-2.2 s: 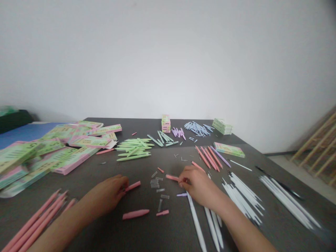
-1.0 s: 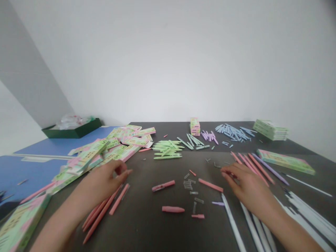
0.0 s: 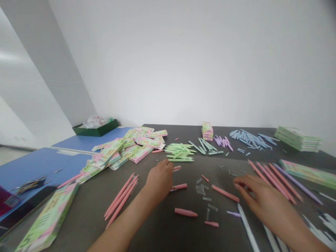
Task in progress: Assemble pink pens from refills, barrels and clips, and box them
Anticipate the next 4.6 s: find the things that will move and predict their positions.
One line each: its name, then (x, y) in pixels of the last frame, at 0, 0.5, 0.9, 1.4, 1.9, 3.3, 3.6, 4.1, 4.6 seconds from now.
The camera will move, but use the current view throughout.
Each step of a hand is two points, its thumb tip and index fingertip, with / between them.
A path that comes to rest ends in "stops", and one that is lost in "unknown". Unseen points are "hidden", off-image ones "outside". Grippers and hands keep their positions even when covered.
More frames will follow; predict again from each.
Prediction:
pink pen barrel: (173, 170) (183, 174) (184, 177) (186, 180) hidden hidden hidden hidden hidden
small clear plastic pen cap: (199, 181) (199, 181) (199, 181) (199, 181) (198, 178) (194, 176) (194, 173) (202, 177) (203, 177)
left hand: (171, 172)/(173, 172) (184, 174)/(182, 168) (192, 179)/(193, 179) (177, 167)/(179, 168) (198, 179)/(201, 181) (198, 177)/(197, 179) (196, 175)/(196, 177) (201, 178)/(206, 180) (204, 179)/(208, 181)
right hand: (237, 187)/(233, 185) (235, 187)/(231, 186) (235, 188)/(231, 189) (236, 185)/(231, 188) (235, 185)/(231, 189) (214, 181)/(213, 179) (205, 174)/(206, 175) (216, 178)/(210, 176) (217, 179)/(213, 179)

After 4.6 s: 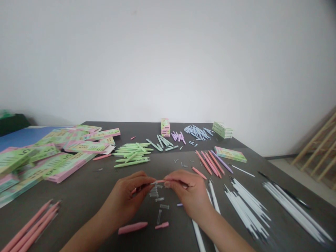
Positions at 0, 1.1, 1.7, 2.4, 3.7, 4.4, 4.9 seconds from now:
pink pen barrel: hidden hidden hidden hidden (146, 181) (162, 184) (159, 182)
small pink click plunger: (161, 181) (159, 189) (158, 188) hidden hidden hidden hidden
small clear plastic pen cap: (155, 182) (157, 189) hidden hidden (156, 188) hidden hidden
left hand: (153, 186)/(159, 186) (152, 194)/(161, 192) (152, 195)/(161, 193) (152, 193)/(161, 185) (148, 179)/(146, 165) (167, 188)/(167, 191) (166, 191)/(167, 191)
right hand: (167, 182)/(163, 183) (162, 190)/(160, 188) (159, 188)/(160, 190) (156, 188)/(155, 193) (165, 192)/(156, 192) (175, 180)/(162, 173) (194, 174)/(188, 175)

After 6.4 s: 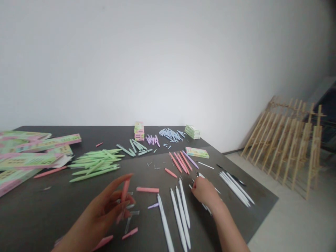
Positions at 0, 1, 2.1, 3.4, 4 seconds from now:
pink pen barrel: hidden (124, 195) (119, 197) (130, 208) (131, 207)
white pen refill: hidden (135, 181) (119, 181) (137, 191) (138, 192)
small metal spring: hidden hidden (156, 170) (144, 177) (144, 178)
right hand: (196, 189)/(195, 191) (141, 184)/(131, 172) (156, 169)/(158, 163) (147, 168)/(146, 168) (146, 169)/(144, 169)

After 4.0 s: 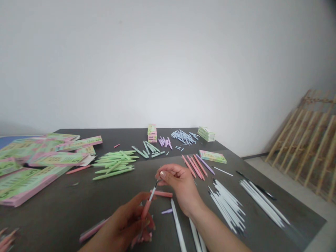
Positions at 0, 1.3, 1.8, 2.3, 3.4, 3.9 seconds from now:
pink pen barrel: (145, 211) (114, 182) (115, 183) (110, 181) (121, 188) (151, 223)
white pen refill: (152, 195) (116, 167) (118, 166) (111, 164) (122, 171) (155, 202)
small metal spring: (158, 181) (118, 156) (119, 157) (112, 154) (121, 160) (157, 189)
left hand: (154, 215)/(158, 203) (122, 184)/(121, 170) (122, 185)/(121, 171) (118, 182)/(117, 167) (134, 189)/(129, 187) (160, 235)/(154, 232)
right hand: (160, 173)/(158, 172) (167, 189)/(161, 192) (166, 191)/(159, 194) (173, 181)/(168, 183) (171, 184)/(168, 186) (167, 194)/(165, 198)

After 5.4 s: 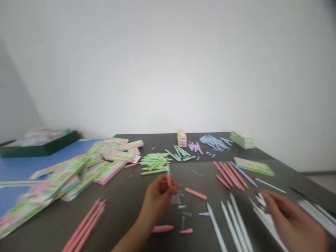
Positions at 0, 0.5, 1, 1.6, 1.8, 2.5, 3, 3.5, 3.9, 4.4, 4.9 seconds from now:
pink pen barrel: (170, 183) (169, 180) (169, 178) (176, 185) (183, 195) (190, 203) (190, 205) (186, 191) (185, 192) (184, 193) (180, 190)
pink tapered pen front section: (223, 182) (223, 182) (225, 178) (201, 174) (197, 170) (203, 170) (199, 178) (196, 186) (195, 188) (196, 189) (192, 187)
white pen refill: (169, 172) (167, 168) (166, 166) (175, 171) (185, 182) (192, 192) (192, 194) hidden hidden hidden hidden
small metal spring: hidden hidden (165, 157) (173, 162) (185, 172) (194, 182) hidden hidden hidden hidden hidden

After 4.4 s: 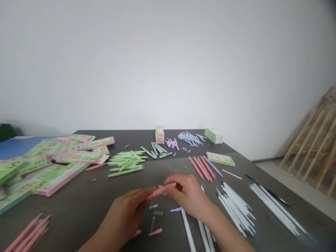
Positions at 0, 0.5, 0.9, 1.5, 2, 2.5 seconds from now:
pink pen barrel: (152, 195) (147, 193) (147, 193) (146, 189) (121, 193) (122, 200)
pink tapered pen front section: (166, 188) (163, 187) (162, 190) (161, 188) (130, 232) (129, 246)
left hand: (149, 199)/(158, 191) (145, 196)/(146, 200) (140, 196)/(143, 200) (136, 194)/(144, 190) (124, 173)/(134, 184) (126, 178)/(136, 184)
right hand: (165, 187)/(166, 193) (166, 184)/(168, 196) (162, 186)/(166, 200) (159, 186)/(159, 194) (131, 220)/(131, 243) (126, 234)/outside

